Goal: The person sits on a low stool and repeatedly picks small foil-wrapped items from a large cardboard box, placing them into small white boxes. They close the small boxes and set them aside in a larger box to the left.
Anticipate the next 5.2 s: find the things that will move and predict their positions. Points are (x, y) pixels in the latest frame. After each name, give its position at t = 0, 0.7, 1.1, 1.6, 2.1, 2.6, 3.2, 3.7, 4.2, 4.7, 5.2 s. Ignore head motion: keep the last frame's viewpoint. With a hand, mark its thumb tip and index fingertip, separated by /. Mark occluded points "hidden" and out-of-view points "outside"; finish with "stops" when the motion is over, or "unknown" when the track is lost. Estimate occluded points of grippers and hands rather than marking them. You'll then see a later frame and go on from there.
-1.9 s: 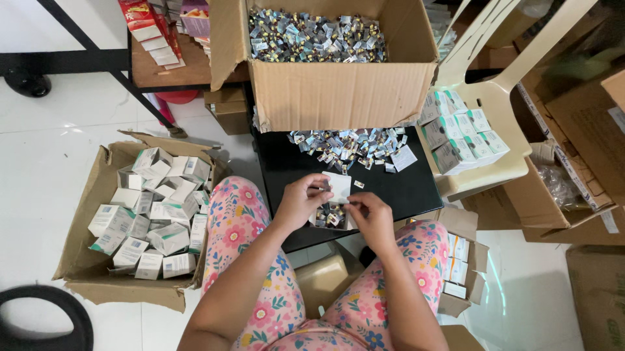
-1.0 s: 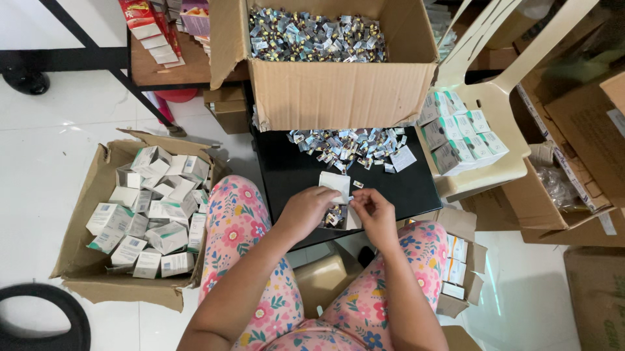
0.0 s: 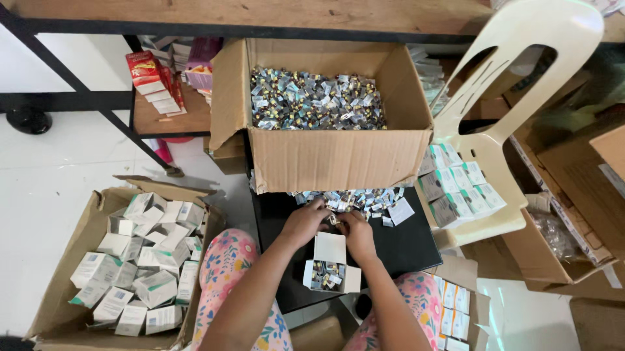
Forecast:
small white and green box: (328, 273) (328, 273) (328, 273) (328, 273) (328, 273) (328, 273) (328, 273) (328, 273) (333, 259) (327, 257) (327, 257)
left hand: (325, 227)/(327, 215) (321, 210)/(319, 207) (334, 256)/(330, 253) (332, 233)/(334, 227) (327, 222)/(331, 213) (333, 223)/(334, 218) (337, 254)/(338, 246) (328, 267)/(334, 249) (330, 255)/(324, 229) (319, 241)/(314, 224) (314, 241)/(309, 225)
right hand: (339, 225)/(339, 218) (357, 220)/(355, 219) (347, 260)/(348, 256) (370, 224)/(372, 221) (351, 224)/(349, 212) (354, 214)/(357, 211) (349, 256)/(349, 249) (364, 259)/(366, 254) (363, 243)/(365, 238) (368, 243)/(366, 239) (372, 246)/(372, 241)

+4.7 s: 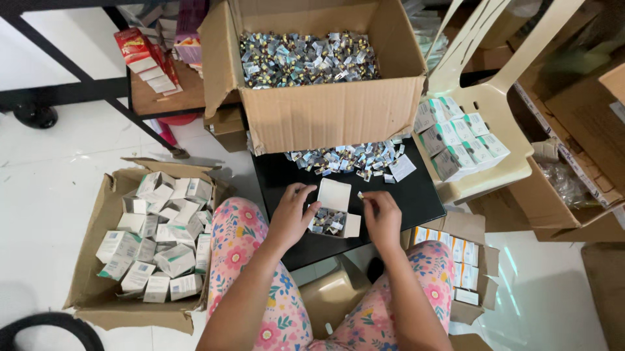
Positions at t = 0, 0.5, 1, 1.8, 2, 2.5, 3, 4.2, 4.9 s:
left hand: (320, 202)/(313, 186) (314, 203)/(309, 188) (317, 172)/(317, 166) (318, 176)/(315, 167) (316, 175)/(314, 167) (315, 174)/(314, 167) (315, 172)/(314, 167) (304, 207)/(309, 191) (328, 214)/(322, 202)
right hand: (368, 201)/(366, 197) (373, 203)/(373, 199) (352, 169)/(350, 163) (355, 176)/(356, 171) (361, 173)/(360, 169) (342, 171)/(346, 165) (363, 176)/(364, 173) (372, 193)/(375, 187) (341, 210)/(344, 205)

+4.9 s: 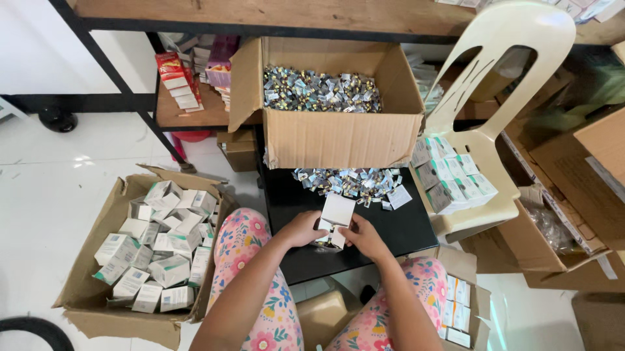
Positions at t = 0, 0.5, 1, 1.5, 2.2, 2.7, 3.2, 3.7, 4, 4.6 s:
small white and green box: (332, 232) (328, 233) (331, 227) (333, 219) (341, 225) (439, 182) (489, 163) (457, 162) (442, 143) (442, 143)
left hand: (326, 233)/(321, 222) (318, 245)/(321, 212) (325, 237)/(322, 216) (329, 235)/(325, 208) (337, 240)/(343, 210) (417, 199)/(417, 172) (460, 193)/(449, 160) (463, 176)/(455, 154) (450, 167)/(451, 146) (147, 235)/(138, 232)
right hand: (339, 230)/(341, 225) (345, 230)/(346, 227) (345, 238)/(344, 232) (346, 237)/(345, 229) (350, 240)/(358, 226) (451, 193)/(466, 190) (494, 158)/(511, 156) (463, 145)/(475, 142) (447, 174)/(452, 172) (193, 234)/(191, 225)

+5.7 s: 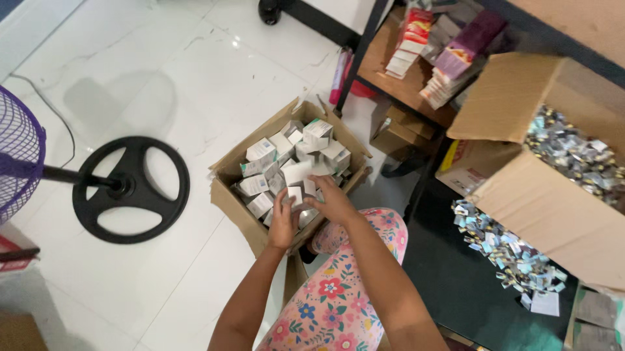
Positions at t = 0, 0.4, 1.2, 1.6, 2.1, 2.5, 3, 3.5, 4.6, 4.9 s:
small white and green box: (298, 185) (442, 223) (488, 287) (486, 285) (478, 274) (468, 272) (460, 271) (463, 290) (471, 289) (471, 289)
left hand: (298, 212)/(294, 197) (447, 246)/(441, 219) (468, 313)/(495, 276) (478, 314)/(502, 279) (468, 271)/(485, 258) (466, 278)/(482, 275) (461, 302)/(480, 266) (462, 309)/(485, 288) (609, 152)/(612, 133) (549, 150)/(566, 138)
right hand: (308, 201)/(310, 179) (473, 257)/(477, 252) (498, 315)/(505, 309) (497, 317)/(505, 306) (506, 309)/(517, 306) (481, 293)/(468, 298) (478, 297)/(467, 298) (485, 299)/(481, 288) outside (586, 190)/(619, 158)

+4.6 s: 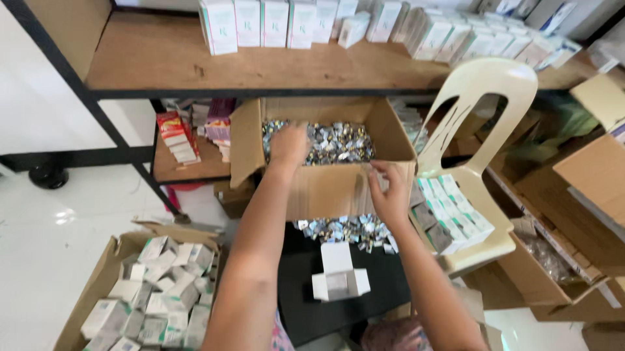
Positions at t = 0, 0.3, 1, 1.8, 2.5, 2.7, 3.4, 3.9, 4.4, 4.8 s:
small white and green box: (340, 282) (340, 282) (340, 282) (340, 282) (340, 282) (340, 282) (340, 282) (340, 282) (340, 282) (338, 297)
handful of foil-wrapped tablets: hidden hidden (313, 173) (313, 128) (416, 196) (387, 230) hidden hidden hidden hidden
handful of foil-wrapped tablets: hidden hidden (325, 173) (350, 128) (442, 209) (413, 245) hidden hidden hidden hidden
left hand: (311, 144)/(304, 133) (301, 157)/(307, 144) (310, 186)/(310, 172) (324, 134)/(323, 134) (426, 202)/(423, 201) (397, 226)/(394, 229) (348, 217)/(348, 202) (345, 217)/(341, 206) (339, 221)/(333, 217) (343, 264)/(339, 264)
right hand: (372, 176)/(374, 167) (337, 165)/(338, 137) (328, 187)/(318, 168) (342, 140)/(341, 132) (429, 203)/(431, 195) (399, 234)/(404, 230) (353, 202)/(356, 194) (346, 214)/(353, 210) (366, 216)/(364, 214) (374, 213)/(364, 209)

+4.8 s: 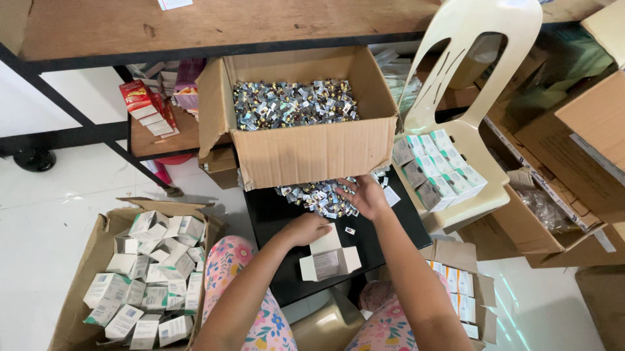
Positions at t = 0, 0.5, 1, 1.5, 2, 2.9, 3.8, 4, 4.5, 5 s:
small white and green box: (329, 260) (326, 224) (328, 218) stops
handful of foil-wrapped tablets: hidden hidden hidden hidden hidden (289, 102) (371, 178) (349, 178) hidden hidden
handful of foil-wrapped tablets: hidden hidden hidden hidden (319, 132) (335, 88) (400, 187) (364, 177) hidden hidden
left hand: (330, 229)/(327, 229) (341, 181)/(335, 174) (314, 123)/(305, 127) (291, 105)/(274, 96) (290, 132)/(281, 121) (294, 105)/(287, 100) (378, 183)/(371, 174) (351, 176)/(348, 178) (343, 171)/(333, 154) (333, 176)/(329, 164)
right hand: (360, 175)/(350, 171) (354, 170)/(346, 170) (407, 151)/(407, 148) (327, 128)/(326, 118) (326, 142)/(320, 133) (325, 90)/(325, 87) (396, 176)/(399, 171) (356, 175)/(357, 170) (333, 161)/(337, 146) (335, 168)/(333, 156)

